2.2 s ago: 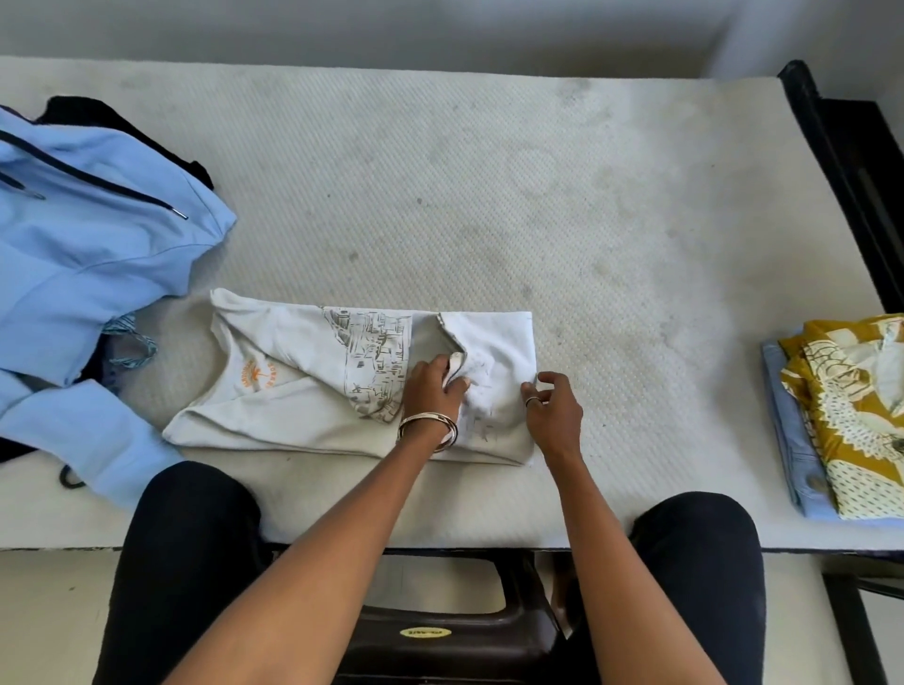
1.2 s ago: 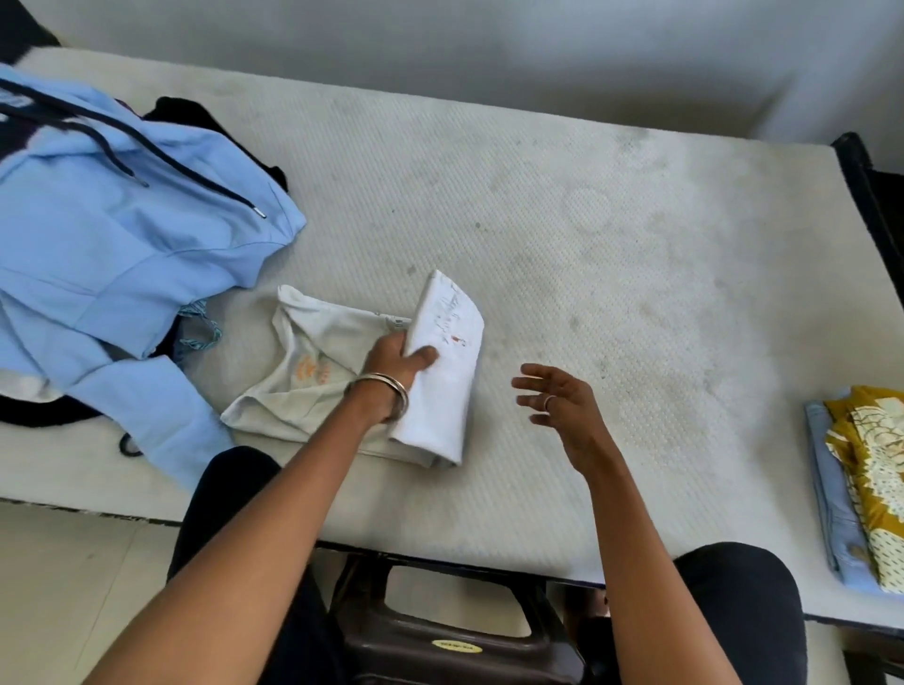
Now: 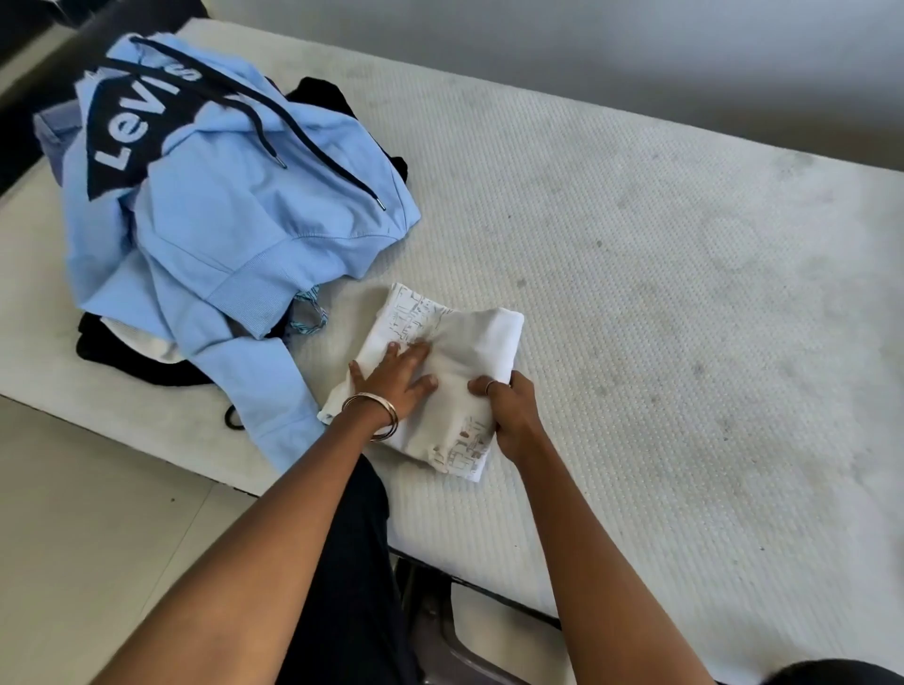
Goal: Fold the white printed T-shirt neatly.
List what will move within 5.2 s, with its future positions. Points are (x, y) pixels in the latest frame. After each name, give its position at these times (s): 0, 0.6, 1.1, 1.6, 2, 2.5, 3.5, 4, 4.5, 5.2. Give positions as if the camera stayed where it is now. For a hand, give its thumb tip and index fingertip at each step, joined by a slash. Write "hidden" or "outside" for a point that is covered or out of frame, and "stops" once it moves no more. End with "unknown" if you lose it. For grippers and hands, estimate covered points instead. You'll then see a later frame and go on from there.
white printed T-shirt: (438, 379) (577, 348) (567, 451) (562, 450) (566, 453) (560, 454) outside outside outside outside
left hand: (427, 372)/(420, 348) (472, 313)/(541, 330) (494, 445)/(473, 411) (505, 436)/(477, 410) (486, 427)/(467, 435) (494, 434)/(457, 415) outside outside (896, 457)/(903, 436) (470, 366)/(502, 361)
right hand: (470, 387)/(479, 374) (558, 421)/(531, 378) (605, 447)/(616, 440) (604, 462)/(629, 460) (643, 471)/(629, 479) (618, 457)/(632, 467) outside outside outside (621, 370)/(605, 364)

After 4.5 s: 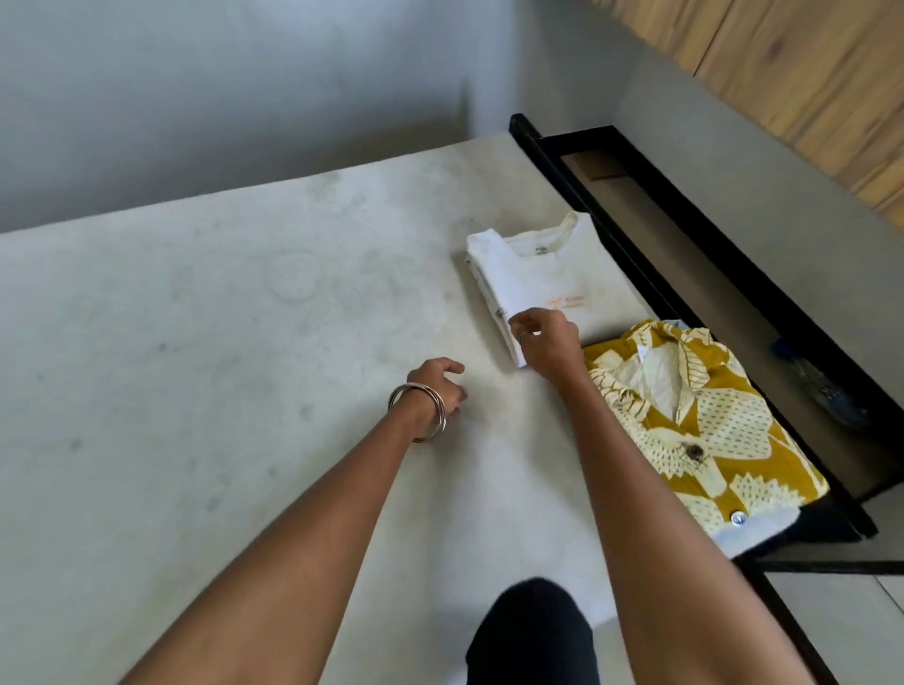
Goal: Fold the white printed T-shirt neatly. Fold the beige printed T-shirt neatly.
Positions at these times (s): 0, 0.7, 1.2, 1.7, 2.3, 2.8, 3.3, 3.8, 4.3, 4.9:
left hand: (462, 396)/(464, 372) outside outside outside outside outside unknown
right hand: (518, 330)/(508, 327) outside outside outside outside outside outside unknown

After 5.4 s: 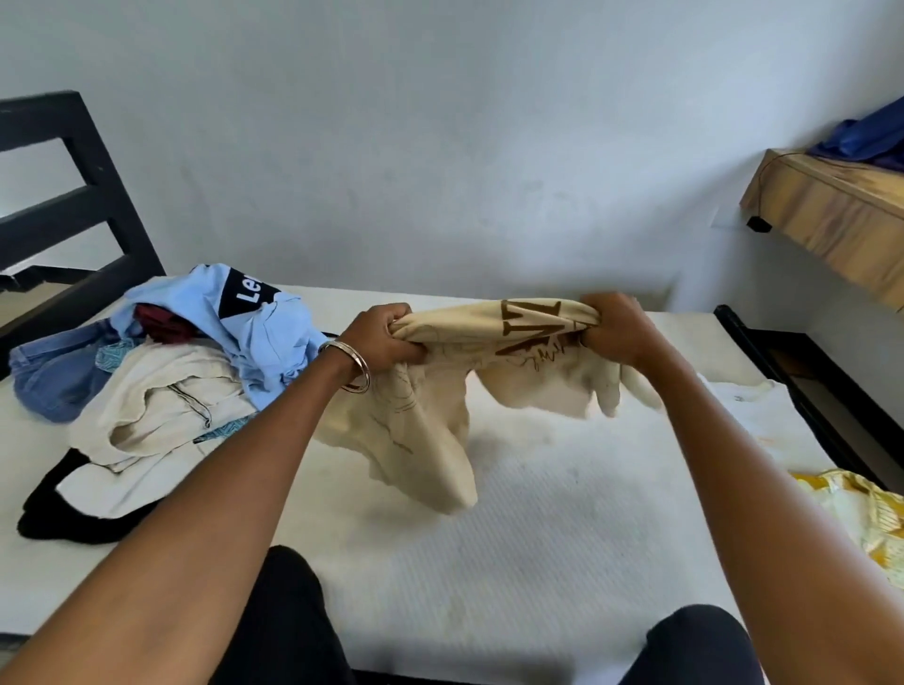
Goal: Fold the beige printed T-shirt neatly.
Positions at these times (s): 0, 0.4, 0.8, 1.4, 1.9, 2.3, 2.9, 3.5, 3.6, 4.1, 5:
beige printed T-shirt: (473, 367) (505, 442) (487, 447) (488, 443) (491, 420) (497, 518) (528, 387) (531, 387) (524, 372) (502, 388) (513, 240)
left hand: (426, 359)/(408, 342) (419, 370)/(395, 354) (443, 474)/(445, 458) (426, 457)/(435, 441) (431, 434)/(437, 417) (372, 590)/(370, 581) (494, 360)/(483, 332) (515, 379)/(507, 370) (497, 362)/(483, 356) (402, 380)/(397, 369) (397, 190)/(396, 177)
right hand: (577, 337)/(582, 331) (577, 349)/(579, 325) (516, 491)/(512, 463) (561, 506)/(582, 499) (554, 465)/(561, 455) (583, 599)/(599, 595) (577, 310)/(560, 299) (601, 275)/(586, 280) (627, 275)/(607, 273) (631, 382)/(620, 371) (649, 244)/(647, 215)

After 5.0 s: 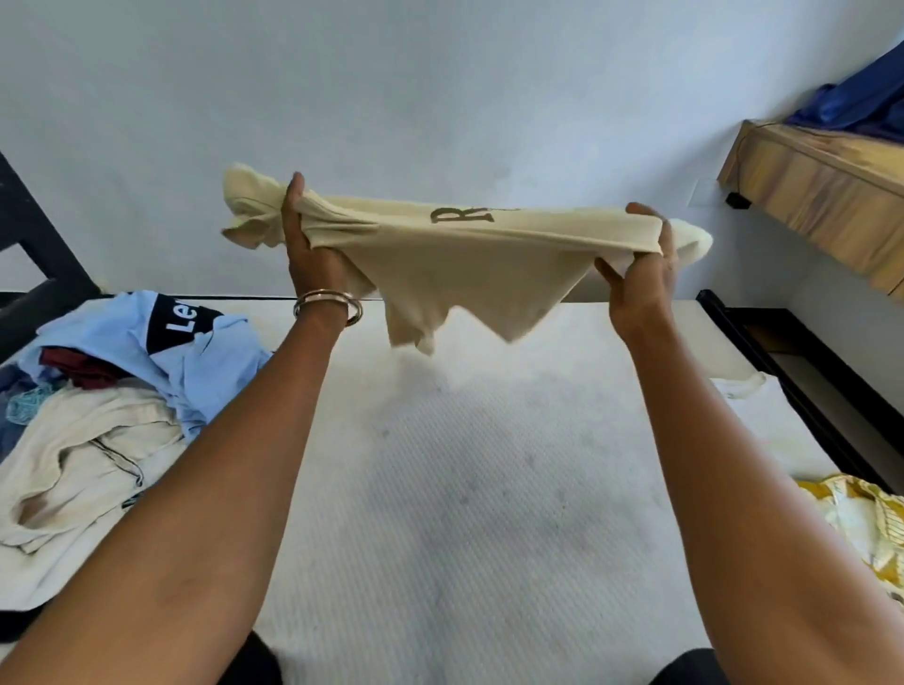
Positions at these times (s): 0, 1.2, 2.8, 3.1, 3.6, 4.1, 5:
beige printed T-shirt: (466, 254) (452, 488) (461, 501) (462, 502) (460, 495) (454, 499) (433, 493)
left hand: (317, 202)/(314, 186) (323, 606)/(333, 553) (296, 554)/(266, 538) (421, 551)/(429, 520) (367, 559)/(344, 524) (293, 548)/(278, 539) (273, 547)/(265, 538)
right hand: (628, 248)/(624, 214) (650, 564)/(635, 572) (624, 546)/(627, 518) (602, 535)/(612, 530) (538, 570)/(539, 544) (408, 506)/(420, 488) (348, 482)/(372, 479)

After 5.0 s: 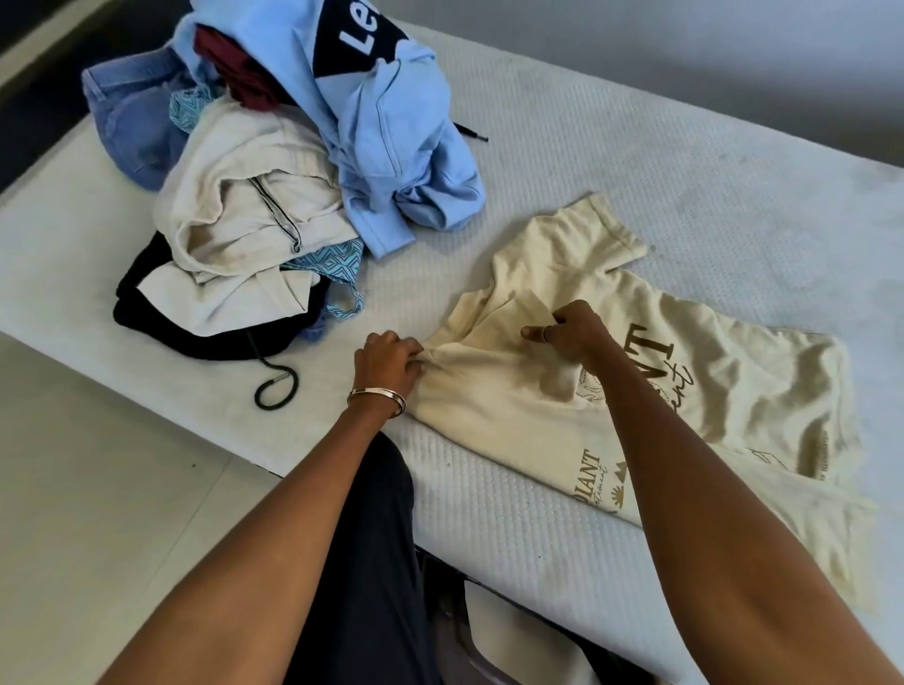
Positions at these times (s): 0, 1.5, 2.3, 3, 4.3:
left hand: (422, 366)/(415, 352) (417, 378)/(425, 373) (423, 365)/(414, 358) (428, 362)/(423, 348) (531, 453)/(579, 427)
right hand: (519, 331)/(546, 338) (560, 440)/(610, 384) (578, 378)/(601, 373) (525, 402)/(528, 378) (820, 518)/(868, 520)

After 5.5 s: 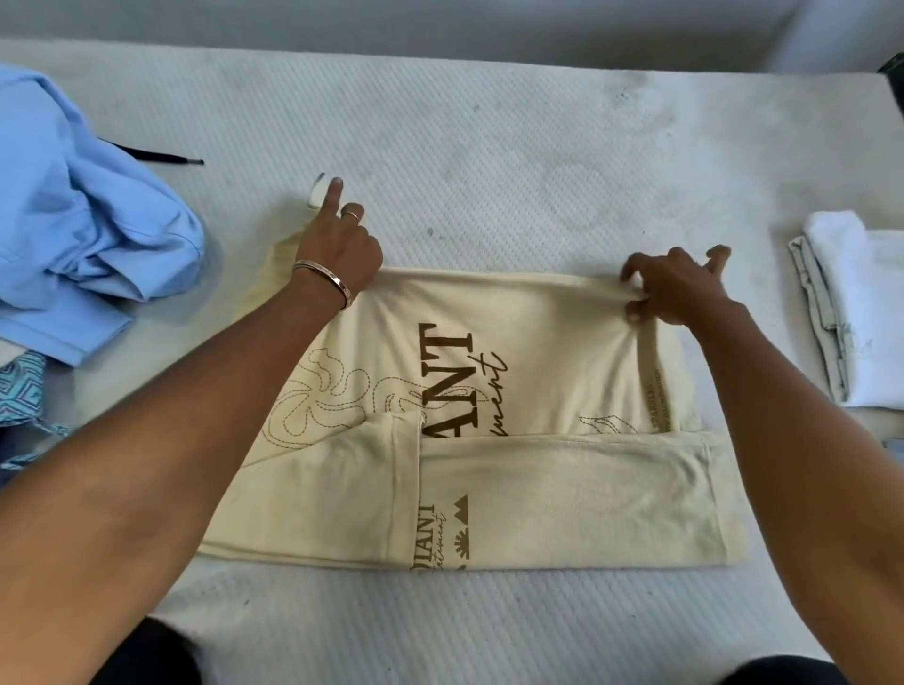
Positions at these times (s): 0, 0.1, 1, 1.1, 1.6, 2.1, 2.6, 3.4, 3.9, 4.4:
beige printed T-shirt: (473, 410) (469, 410) (432, 466) (436, 467) (446, 461) (442, 464) (445, 463) (442, 468) (444, 483) (425, 491)
left hand: (351, 254)/(347, 260) (348, 254)/(351, 264) (387, 490)/(365, 454) (418, 466)/(398, 453) (477, 466)/(499, 403) (475, 467)/(499, 397) (476, 469)/(497, 397) (391, 470)/(405, 450) (248, 498)/(226, 490) (209, 469)/(227, 451)
right hand: (630, 311)/(631, 282) (648, 300)/(654, 290) (722, 457)/(714, 429) (732, 413)/(738, 407) (725, 377)/(725, 370) (661, 396)/(671, 394) (727, 381)/(752, 366) (654, 467)/(667, 442) (281, 554)/(291, 480) (252, 498)/(270, 470)

